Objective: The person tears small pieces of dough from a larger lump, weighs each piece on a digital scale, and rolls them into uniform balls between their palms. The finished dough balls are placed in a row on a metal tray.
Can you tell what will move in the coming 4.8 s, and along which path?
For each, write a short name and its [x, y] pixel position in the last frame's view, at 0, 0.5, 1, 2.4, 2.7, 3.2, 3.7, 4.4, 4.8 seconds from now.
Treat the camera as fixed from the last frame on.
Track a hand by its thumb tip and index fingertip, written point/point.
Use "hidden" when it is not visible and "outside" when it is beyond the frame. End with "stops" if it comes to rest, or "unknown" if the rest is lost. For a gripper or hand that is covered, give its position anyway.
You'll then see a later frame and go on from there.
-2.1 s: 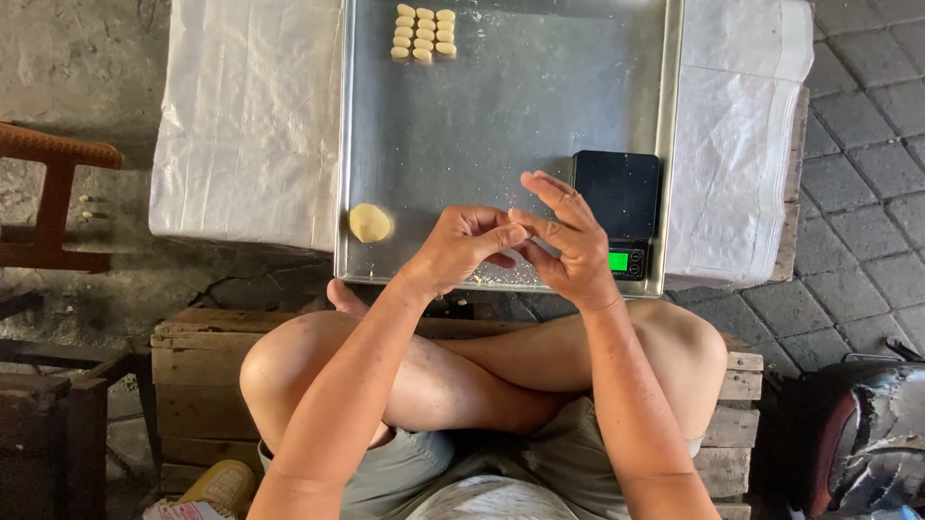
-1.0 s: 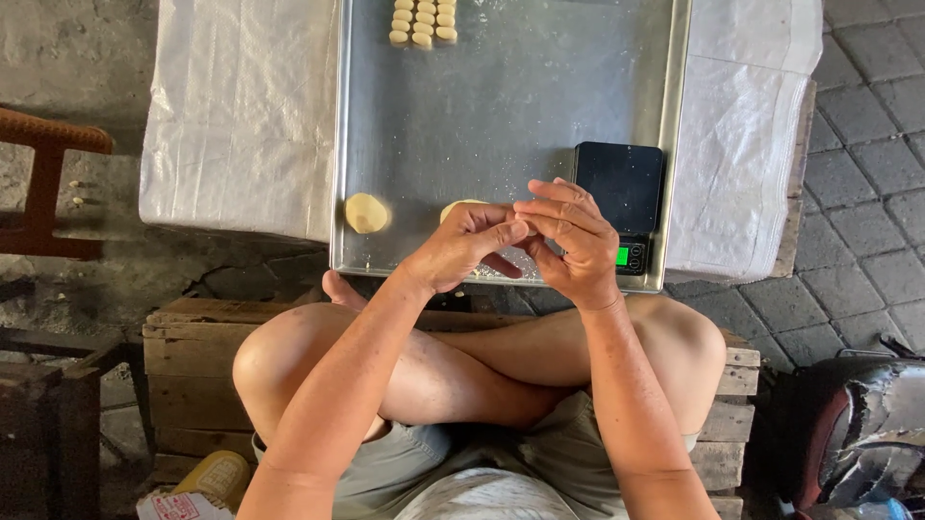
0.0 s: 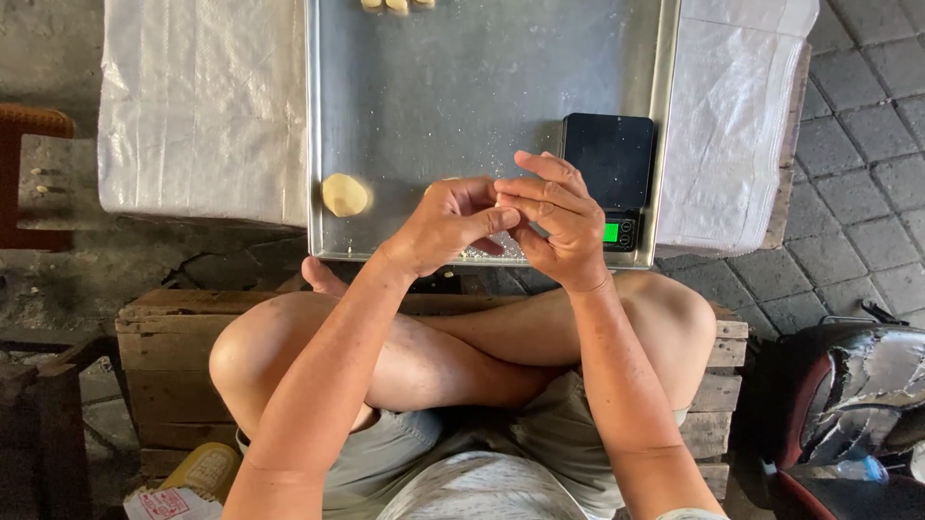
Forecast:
left hand: [522, 215]/[517, 212] [521, 219]/[514, 221] [522, 218]/[519, 219] [501, 187]/[509, 191] [385, 143]/[444, 104] [357, 147]/[436, 97] [363, 154]/[457, 105] [373, 153]/[472, 110] [334, 148]/[446, 97]
right hand: [497, 209]/[498, 200] [491, 210]/[496, 201] [496, 208]/[501, 199] [487, 210]/[494, 197] [424, 278]/[416, 205] [376, 318]/[389, 172] [393, 257]/[412, 106] [396, 238]/[419, 106] [411, 219]/[441, 91]

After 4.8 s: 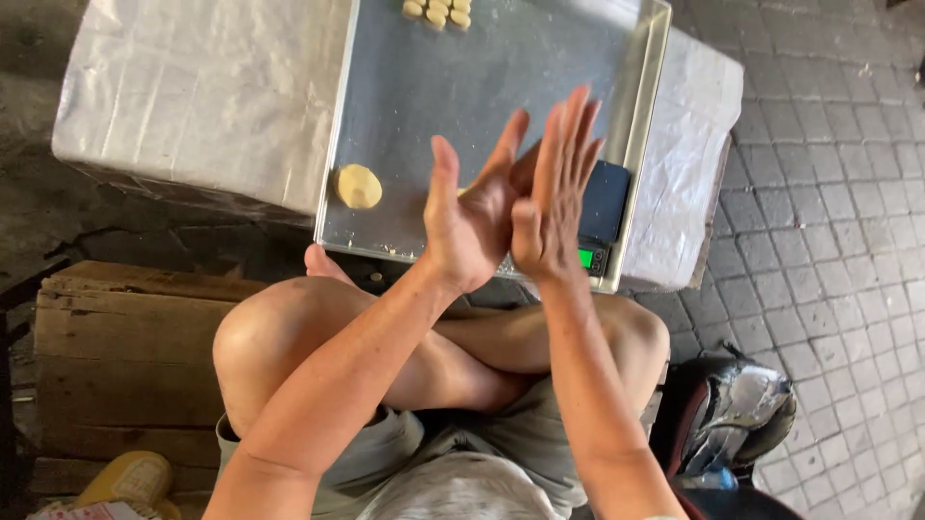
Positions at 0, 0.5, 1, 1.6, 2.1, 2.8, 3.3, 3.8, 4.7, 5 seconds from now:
left hand: [437, 142]/[532, 118] [431, 137]/[521, 96] [452, 137]/[532, 106] [464, 135]/[538, 115] [445, 136]/[540, 110] [459, 151]/[535, 125] [472, 151]/[557, 122] [449, 141]/[546, 125] [456, 139]/[550, 114] [468, 154]/[557, 122]
right hand: [518, 218]/[557, 113] [500, 257]/[536, 146] [466, 319]/[509, 168] [451, 314]/[473, 158] [498, 205]/[548, 112] [496, 213]/[534, 95] [494, 197]/[539, 86] [498, 189]/[526, 88] [508, 202]/[539, 101] [486, 245]/[524, 127]

